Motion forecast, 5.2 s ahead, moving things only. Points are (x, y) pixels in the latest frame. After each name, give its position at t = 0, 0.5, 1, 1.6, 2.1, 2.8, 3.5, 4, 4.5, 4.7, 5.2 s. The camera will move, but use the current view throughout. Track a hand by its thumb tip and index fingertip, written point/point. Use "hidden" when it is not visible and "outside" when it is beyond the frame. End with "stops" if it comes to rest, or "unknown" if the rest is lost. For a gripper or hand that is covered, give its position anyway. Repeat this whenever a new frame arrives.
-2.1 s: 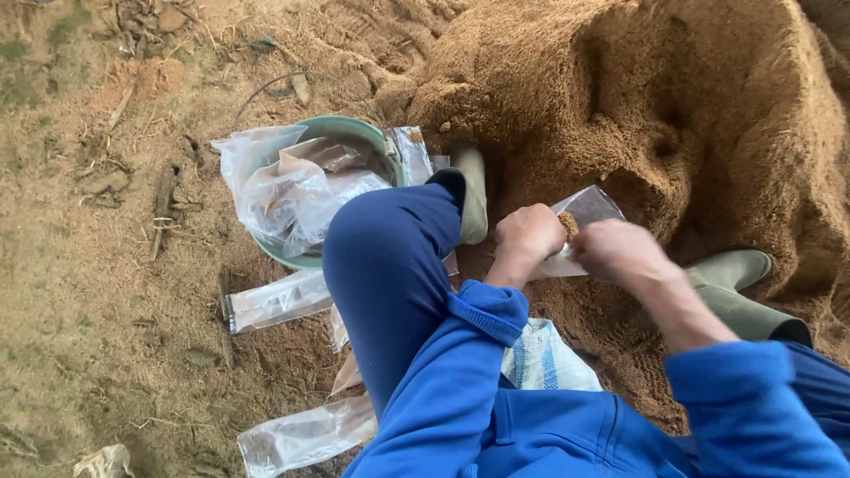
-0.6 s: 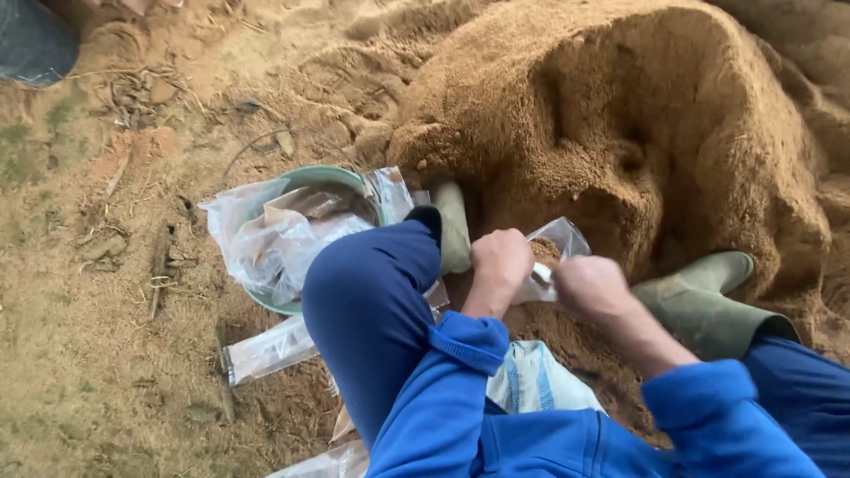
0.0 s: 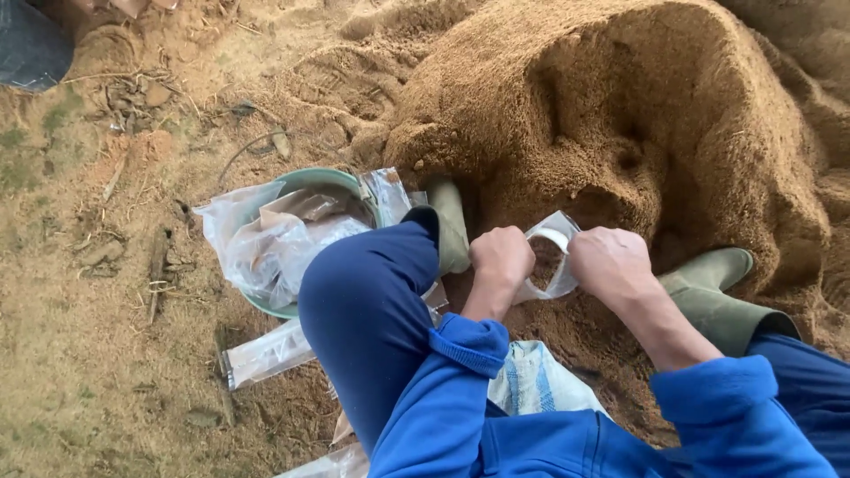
white plastic scoop: (551, 239) (546, 249) (542, 264) (580, 263) (615, 257) (564, 288) (593, 250) (622, 234) (614, 225) (611, 264) (594, 293)
left hand: (515, 249)/(512, 256) (519, 254)/(507, 259) (512, 254)/(509, 259) (558, 306)/(547, 308) (555, 280)/(541, 287) (525, 260)/(498, 267) (513, 255)/(502, 263) (515, 254)/(504, 262) stops
right hand: (579, 252)/(586, 268) (571, 269)/(574, 283) (570, 271)/(572, 282) (619, 279)/(616, 295) (637, 292)/(627, 296) (573, 303)/(576, 314) (611, 279)/(607, 279) (654, 278)/(647, 276) (643, 266)/(644, 272) (623, 299)/(617, 304) (594, 306)/(593, 308)

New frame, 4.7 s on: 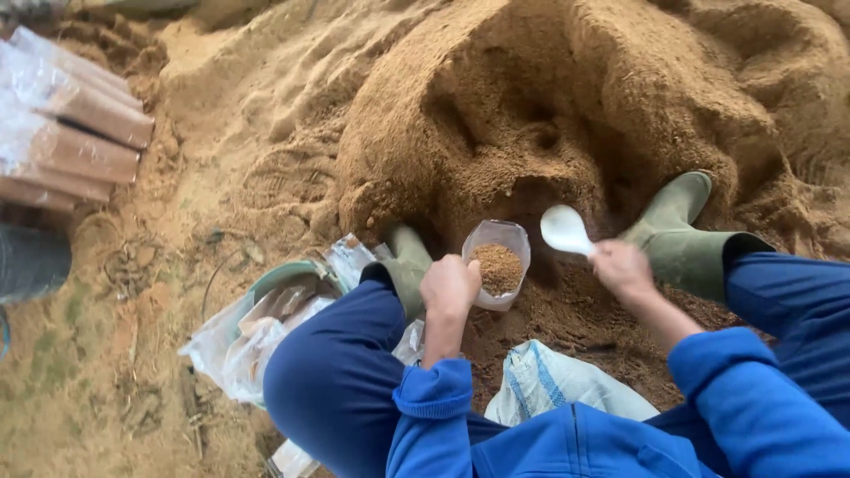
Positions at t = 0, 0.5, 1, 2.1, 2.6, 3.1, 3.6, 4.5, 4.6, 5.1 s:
white plastic scoop: (567, 232) (580, 260) (557, 226) (501, 238) (492, 254) (496, 265) (500, 242) (502, 263) (499, 261) (494, 257)
right hand: (590, 260)/(590, 266) (584, 272)/(586, 274) (578, 253)/(577, 248) (545, 240)/(554, 261) (506, 249)/(522, 275) (528, 273)/(533, 280) (535, 250)/(540, 260) (548, 266)/(543, 272) (547, 262)/(543, 273) (540, 264)/(545, 275)

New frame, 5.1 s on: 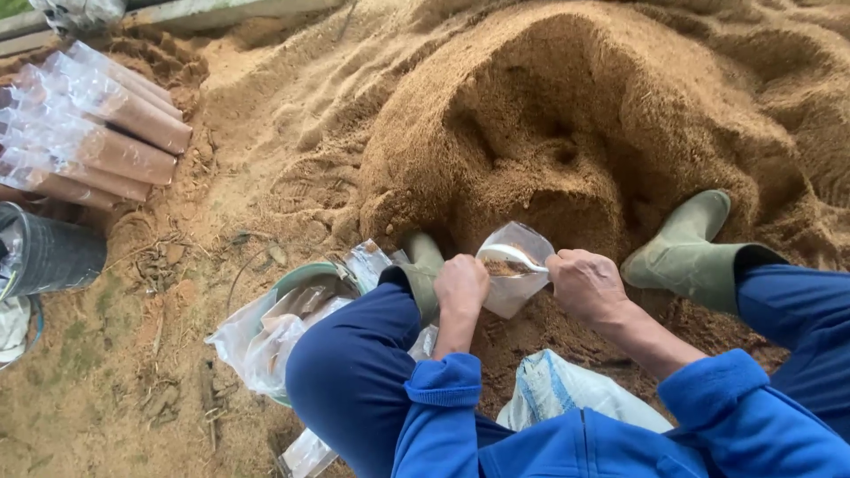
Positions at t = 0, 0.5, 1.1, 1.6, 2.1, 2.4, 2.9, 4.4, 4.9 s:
white plastic scoop: (511, 258) (500, 253) (514, 225) (590, 282) (557, 251) (552, 236) (561, 217) (505, 260) (524, 251)
left hand: (474, 266)/(474, 277) (467, 276)/(466, 282) (477, 267)/(464, 264) (486, 267)/(464, 259) (485, 268)/(474, 278) (479, 271)/(466, 278) (476, 268)/(472, 274) (472, 272)/(473, 279) (485, 280)/(475, 283)
right hand: (558, 266)/(562, 278) (544, 266)/(553, 270) (560, 248)/(561, 249) (611, 300)/(613, 311) (559, 255)/(559, 261) (568, 259)/(566, 265) (595, 235)/(594, 246) (534, 271)/(539, 281) (562, 264)/(558, 267)

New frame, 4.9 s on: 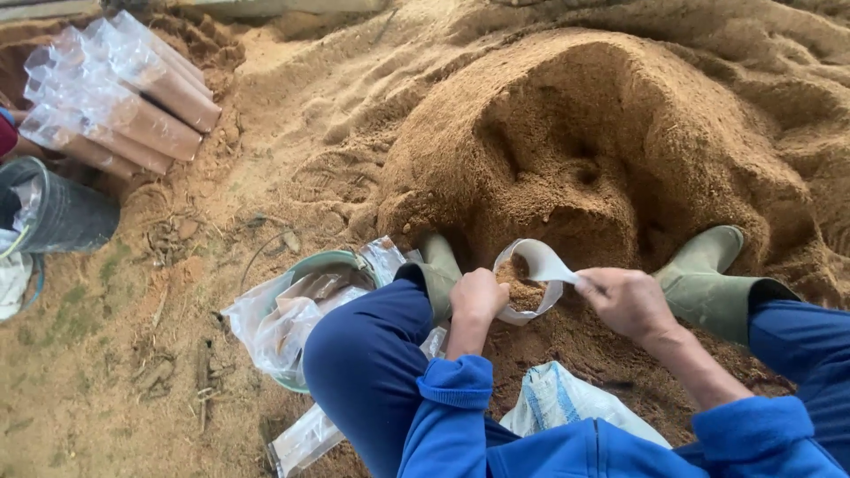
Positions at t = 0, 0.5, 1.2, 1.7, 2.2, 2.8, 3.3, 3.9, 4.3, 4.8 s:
white plastic scoop: (545, 263) (577, 247) (576, 319) (579, 329) (578, 331) (585, 316) (592, 307) (571, 332) (566, 299) (560, 277)
right hand: (582, 278)/(576, 282) (601, 273)/(601, 276) (599, 323)/(602, 336) (601, 331)/(606, 345) (596, 331)/(604, 346) (608, 332)/(609, 338) (612, 324)/(613, 331) (596, 338)/(594, 350) (582, 311)/(590, 322) (558, 277)/(564, 282)

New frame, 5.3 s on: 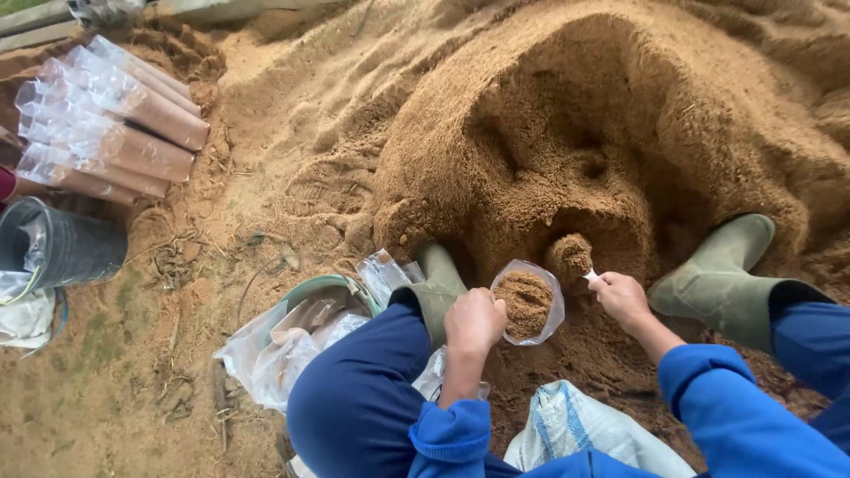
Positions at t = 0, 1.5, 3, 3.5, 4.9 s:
white plastic scoop: (575, 260) (569, 262) (519, 307) (595, 250) (578, 269)
left hand: (499, 305)/(492, 313) (494, 311)/(489, 311) (492, 307)/(489, 312) (498, 302)/(486, 311) (517, 304)/(505, 318)
right hand: (589, 286)/(592, 293) (609, 297)/(606, 297) (547, 326)/(553, 333) (648, 270)/(639, 273) (587, 275)/(581, 277)

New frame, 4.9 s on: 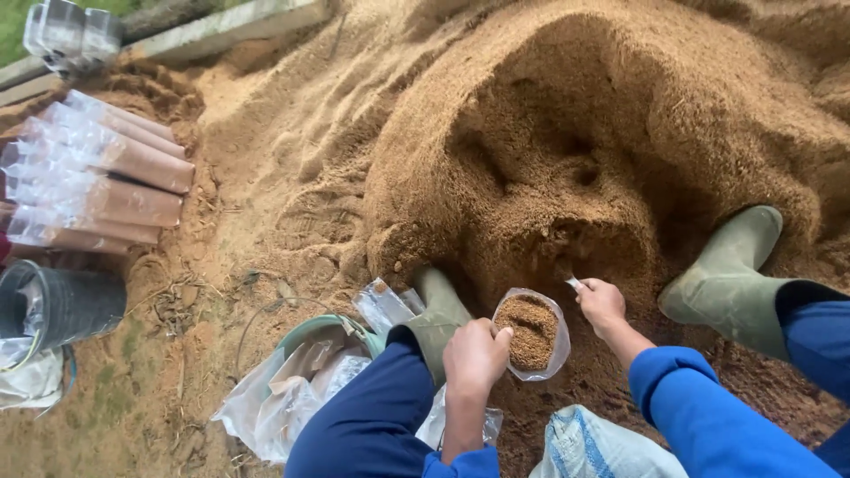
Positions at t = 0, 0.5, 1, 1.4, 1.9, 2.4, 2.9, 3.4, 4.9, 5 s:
clear plastic bag of sawdust: (531, 333) (530, 339) (521, 335) (518, 334) (521, 338) (518, 331) (511, 333) (515, 329) stops
white plastic scoop: (571, 280) (571, 268) (569, 264) (574, 262) (526, 320) (517, 339) (511, 316) (508, 338) (596, 288) (584, 279)
left hand: (505, 333)/(495, 347) (495, 353)/(499, 365) (488, 349)/(494, 355) (482, 347)/(486, 350) (484, 346)/(486, 342) (482, 347)/(482, 344) (477, 347)/(479, 344) (477, 344)/(480, 341) (508, 334)/(489, 351) (507, 333)/(490, 349)
right hand: (581, 285)/(576, 288) (581, 275)/(576, 275) (598, 288)/(597, 289) (619, 289)/(616, 284) (576, 345)/(571, 341) (552, 361)/(553, 363) (540, 333)/(548, 336) (541, 352)/(548, 359) (604, 298)/(597, 299) (589, 283)/(583, 282)

